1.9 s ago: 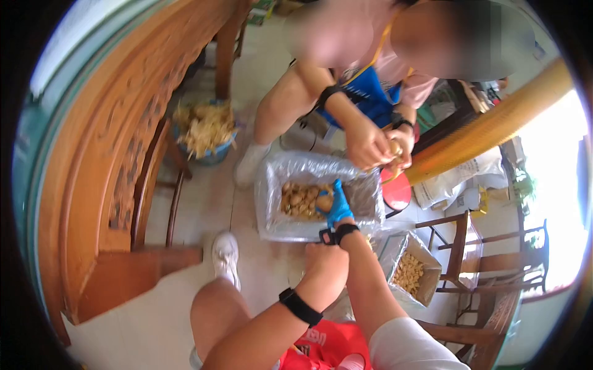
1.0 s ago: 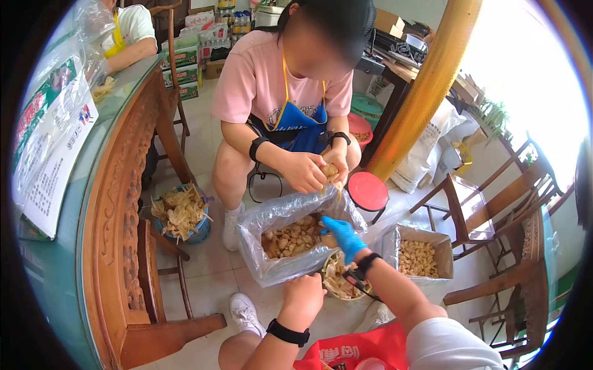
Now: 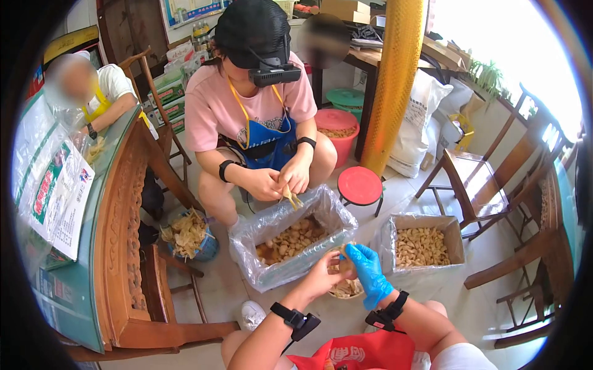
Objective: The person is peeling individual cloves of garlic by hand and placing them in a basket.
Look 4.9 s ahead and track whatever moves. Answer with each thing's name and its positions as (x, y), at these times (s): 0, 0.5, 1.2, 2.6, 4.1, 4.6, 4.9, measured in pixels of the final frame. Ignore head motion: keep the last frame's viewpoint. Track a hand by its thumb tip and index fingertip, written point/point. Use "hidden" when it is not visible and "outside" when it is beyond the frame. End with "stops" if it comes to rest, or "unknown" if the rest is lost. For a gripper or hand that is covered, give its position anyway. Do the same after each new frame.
garlic bulb with stem: (344, 265) (327, 266) (329, 262) (323, 244) (333, 255) (331, 254) (320, 246)
left hand: (354, 272)/(341, 252) (332, 273)/(321, 256) (327, 256)/(323, 247) (302, 233)/(305, 232) (327, 244)/(324, 244) (323, 245)/(327, 251) (318, 245)/(306, 240)
right hand: (349, 247)/(343, 253) (333, 252)/(332, 248) (331, 250)/(329, 252) (352, 239)/(345, 237) (328, 256)/(333, 248) (341, 253)/(339, 245) (338, 246)/(339, 239)

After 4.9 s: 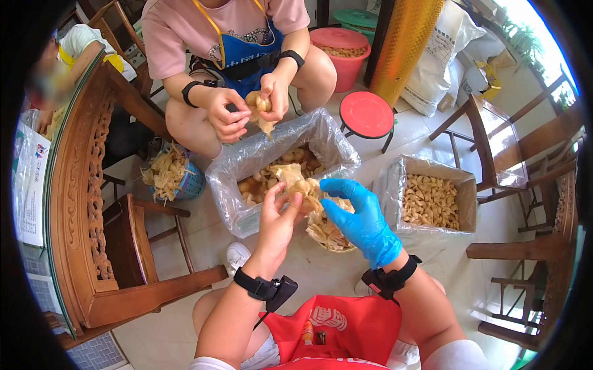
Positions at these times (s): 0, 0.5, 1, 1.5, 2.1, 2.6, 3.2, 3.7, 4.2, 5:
garlic bulb with stem: (304, 193) (309, 192) (306, 195) (308, 203) (302, 190) (311, 194) (309, 197) (310, 194) (311, 193) (323, 192)
left hand: (299, 193)/(287, 183) (305, 196)/(290, 179) (307, 195)/(296, 188) (294, 197)/(304, 192) (285, 189)/(292, 180) (308, 193)/(291, 186) (299, 194)/(288, 192) (306, 196)/(292, 191) (302, 200)/(296, 185) (303, 198)/(315, 184)
right hand: (326, 200)/(329, 189) (321, 198)/(319, 217) (318, 210)/(317, 223) (317, 229)/(322, 238) (349, 214)/(351, 223) (324, 218)/(335, 214) (314, 230)/(317, 230) (317, 216)/(322, 218) (334, 196)/(341, 178) (351, 184)/(341, 186)

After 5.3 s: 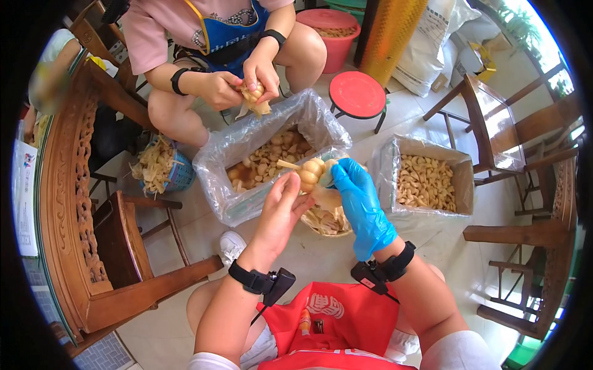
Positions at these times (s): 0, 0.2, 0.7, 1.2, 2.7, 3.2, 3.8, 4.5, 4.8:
garlic bulb with stem: (313, 175) (310, 174) (325, 167) (331, 185) (296, 189) (294, 188) (298, 181) (308, 189) (303, 184)
left hand: (285, 173)/(304, 173) (286, 177)/(294, 177) (292, 182)/(299, 183) (333, 215)/(315, 165) (319, 205)/(291, 173) (317, 206)/(288, 172) (319, 199)/(296, 160) (324, 217)/(306, 165) (319, 211)/(304, 163)
right hand: (336, 166)/(326, 168) (337, 165)/(323, 164) (357, 150)/(338, 145) (344, 176)/(324, 170) (309, 201)/(319, 196) (314, 193)/(316, 190) (330, 164)/(331, 161) (330, 158)/(291, 179) (332, 161)/(301, 175)

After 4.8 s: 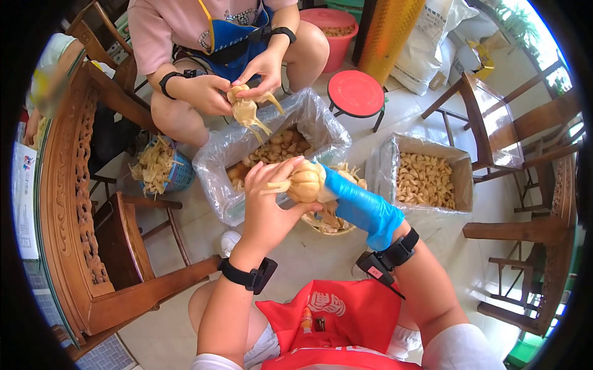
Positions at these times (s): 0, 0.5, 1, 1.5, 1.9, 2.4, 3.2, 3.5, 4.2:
garlic bulb with stem: (305, 181) (311, 199) (310, 195) (311, 189) (313, 194) (307, 191) (232, 179) (260, 177) (293, 193)
piece of garlic skin: hidden hidden hidden hidden hidden hidden (376, 143) (341, 175) hidden
left hand: (321, 209)/(306, 161) (323, 207)/(303, 165) (331, 220)/(313, 169) (336, 196)/(316, 179) (330, 192)/(316, 182) (307, 169)/(316, 182) (235, 160)/(238, 166) (282, 185)/(264, 164) (304, 213)/(291, 178)
right hand: (334, 159)/(303, 172) (324, 168)/(299, 178) (325, 166)/(295, 178) (313, 180)/(299, 173) (322, 176)/(317, 193) (325, 187)/(330, 188) (385, 149)/(384, 152) (346, 180)/(352, 170) (293, 206)/(300, 190)

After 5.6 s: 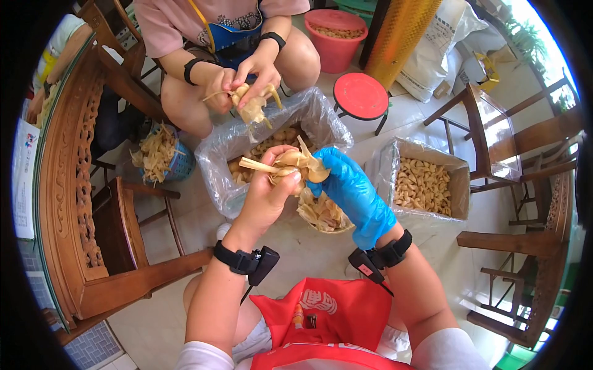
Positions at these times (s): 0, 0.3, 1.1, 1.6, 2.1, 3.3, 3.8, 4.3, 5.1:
garlic bulb with stem: (292, 169) (286, 179) (285, 180) (279, 184) (282, 186) (251, 170) (286, 172) (291, 174) (299, 183)
garlic clove: (318, 172) (313, 180) (306, 167) (303, 176) (308, 176) hidden hidden hidden hidden
left hand: (298, 174)/(295, 151) (295, 175)/(284, 160) (303, 176)/(300, 174) (300, 185)/(294, 176) (299, 185)/(297, 174) (266, 165)/(249, 154) (304, 195)/(292, 153) (306, 192)/(296, 155) (313, 201)/(300, 160)
right hand: (327, 158)/(313, 161) (312, 176)/(308, 165) (313, 173)/(311, 159) (309, 185)/(312, 169) (314, 185)/(312, 173) (302, 171)/(304, 162) (301, 166)/(303, 149) (313, 164)/(314, 160) (327, 168)/(329, 158)

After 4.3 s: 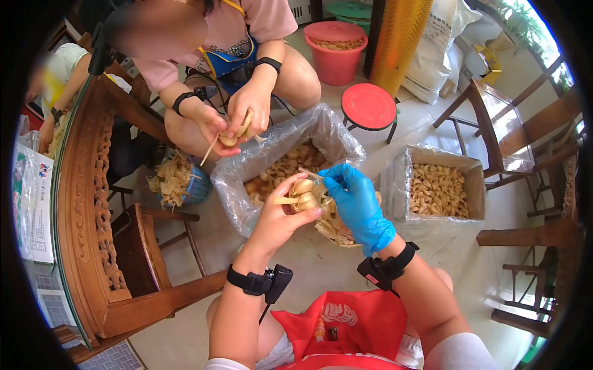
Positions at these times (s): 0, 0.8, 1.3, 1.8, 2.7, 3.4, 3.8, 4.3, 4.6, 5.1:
garlic bulb with stem: (305, 195) (313, 202) (316, 205) (305, 205) (265, 199) (292, 201) (306, 203) (306, 197) (290, 199) (292, 196)
left hand: (321, 212)/(308, 176) (328, 219)/(312, 180) (325, 221)/(317, 188) (326, 209)/(317, 188) (278, 204)/(266, 197) (306, 213)/(301, 186) (320, 208)/(313, 186) (315, 203)/(305, 178) (303, 203)/(288, 183) (300, 198)/(295, 182)
right hand: (325, 183)/(326, 179) (339, 187)/(340, 176) (327, 194)/(328, 188) (336, 172)/(328, 173) (318, 194)/(325, 189) (305, 198)/(301, 183) (317, 192)/(314, 185) (329, 171)/(324, 173) (331, 195)/(340, 195) (310, 186)/(307, 172)

